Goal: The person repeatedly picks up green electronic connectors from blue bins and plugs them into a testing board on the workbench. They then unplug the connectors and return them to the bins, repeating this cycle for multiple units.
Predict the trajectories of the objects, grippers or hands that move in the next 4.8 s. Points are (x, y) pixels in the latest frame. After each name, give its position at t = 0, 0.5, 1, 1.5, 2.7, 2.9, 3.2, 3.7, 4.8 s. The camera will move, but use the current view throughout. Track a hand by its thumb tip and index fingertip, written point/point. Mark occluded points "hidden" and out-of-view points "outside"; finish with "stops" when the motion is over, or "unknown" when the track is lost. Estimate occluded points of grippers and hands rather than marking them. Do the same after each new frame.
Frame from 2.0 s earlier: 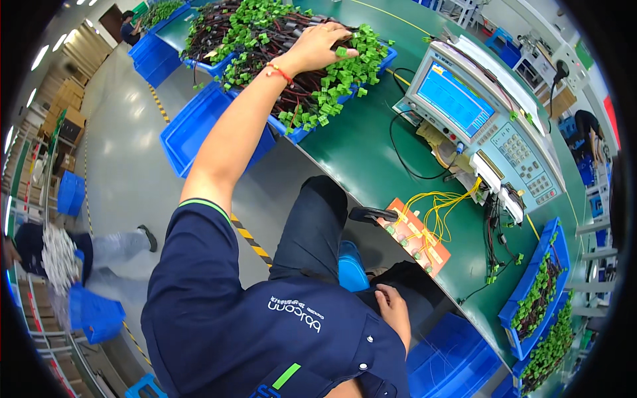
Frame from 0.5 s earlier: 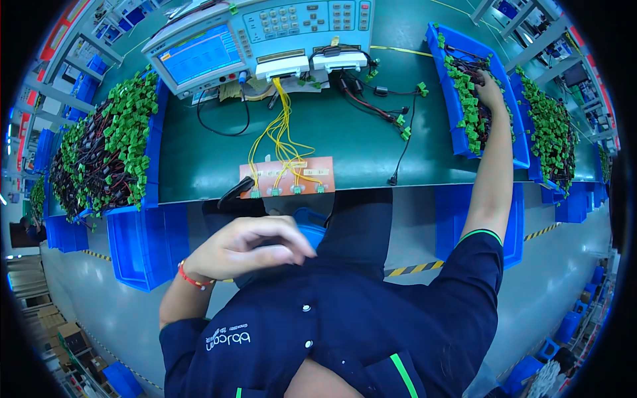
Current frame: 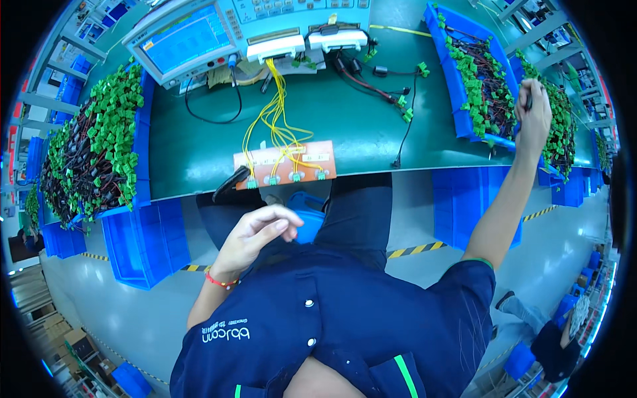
black and red cable with green connectors: (527, 102) (307, 211) (289, 232) (270, 217) (269, 214) (281, 213) (283, 215) (289, 210) (300, 220)
left hand: (285, 222)/(299, 223) (293, 204)/(303, 190) (266, 205)/(275, 207) (255, 200)/(262, 201) (289, 217)/(293, 207) (284, 220)/(290, 208) (270, 219)/(270, 205) (287, 216)/(289, 194) (297, 192)/(307, 189)
right hand: (535, 82)/(523, 81) (312, 230)/(321, 228) (292, 205)/(285, 209) (279, 200)/(275, 200) (283, 209)/(288, 198) (313, 230)/(312, 220) (328, 213)/(325, 209) (298, 210)/(288, 203) (325, 193)/(316, 199)

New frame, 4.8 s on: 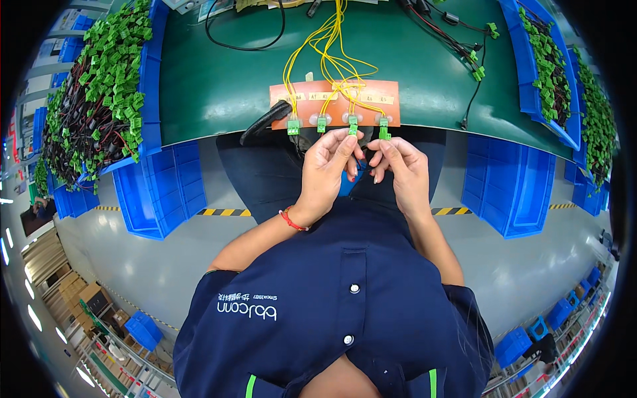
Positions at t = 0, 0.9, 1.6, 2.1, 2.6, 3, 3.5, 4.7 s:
black and red cable with green connectors: (350, 171) (363, 160) (353, 156) (353, 154) (350, 152) (338, 155) (336, 154) (331, 190)
left hand: (352, 138)/(363, 136) (351, 131)/(363, 135) (354, 132)/(366, 132) (355, 131)/(368, 138) (357, 145)/(364, 139) (312, 159)/(307, 154) (328, 153)/(334, 172) (306, 140)/(320, 155)
right hand: (385, 144)/(371, 149) (395, 155)/(386, 156) unknown

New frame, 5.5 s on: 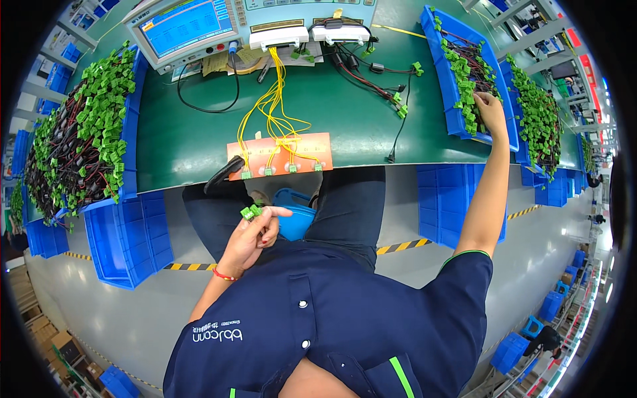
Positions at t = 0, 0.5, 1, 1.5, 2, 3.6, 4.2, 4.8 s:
black and red cable with green connectors: (255, 217) (263, 218) (286, 213) (255, 215) (262, 228) (253, 225) (232, 204) (234, 197)
black and red cable with green connectors: (481, 94) (556, 138) (338, 177) (304, 213) (284, 220) (275, 215) (265, 209) (264, 201)
left hand: (268, 209)/(288, 215) (284, 212)/(298, 213) (308, 208)/(322, 185) (274, 207)/(291, 199) (279, 219)/(279, 206) (271, 213)/(279, 193) (252, 191)/(253, 195) (259, 186)/(258, 186)
right hand: (475, 94)/(475, 92) (562, 133)/(557, 126) (360, 176)/(367, 168) (308, 183)/(300, 172) (279, 189)/(267, 189) (278, 207)/(277, 219) (273, 216)/(267, 208) (277, 217)/(273, 211)

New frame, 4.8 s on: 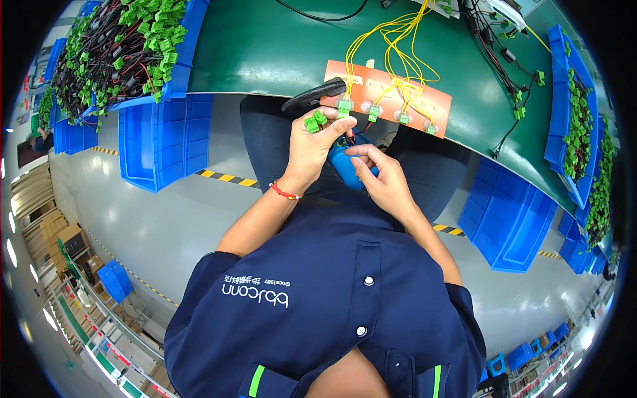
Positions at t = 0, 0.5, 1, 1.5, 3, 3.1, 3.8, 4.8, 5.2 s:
black and red cable with green connectors: (316, 124) (319, 123) (338, 143) (331, 161) (335, 177) (336, 177) (338, 183) (343, 179) (343, 178)
black and red cable with green connectors: (350, 141) (351, 136) (359, 138) (358, 176) (354, 167) (355, 166) (369, 138) (374, 145) (374, 148)
left hand: (351, 121)/(348, 121) (349, 122)/(354, 118) (356, 144)/(366, 132) (346, 173)/(356, 171) (349, 179)/(347, 178) (349, 178)/(349, 177) (351, 187)/(355, 184) (359, 183)/(359, 182) (363, 184)/(366, 188)
right hand: (355, 163)/(351, 153) (367, 155)/(363, 148) (376, 146)/(364, 149) (417, 150)/(406, 146) (409, 140)/(386, 141) (407, 137)/(384, 138) (413, 150)/(406, 140) (430, 151)/(426, 143) (425, 148)/(420, 142)

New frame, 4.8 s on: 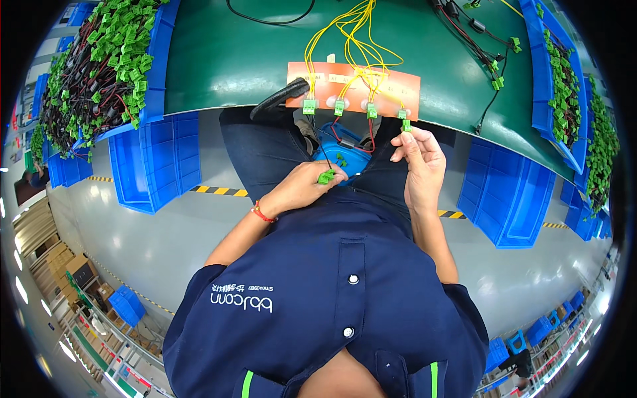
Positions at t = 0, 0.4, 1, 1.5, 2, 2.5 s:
black and red cable with green connectors: (325, 177) (324, 177) (325, 177) (310, 153) (282, 147) (306, 134)
black and red cable with green connectors: (348, 139) (348, 142) (347, 141) (355, 146) (353, 137) (347, 166)
left hand: (342, 179)/(343, 178) (345, 180)/(350, 183) (350, 182)/(358, 185) (331, 152)/(341, 154) (301, 132)/(313, 125) (327, 121)/(345, 134)
right hand: (407, 136)/(402, 129) (401, 134)/(395, 129) (372, 180)/(365, 172) (411, 155)/(396, 152) (423, 137)/(416, 137) (377, 127)/(361, 137)

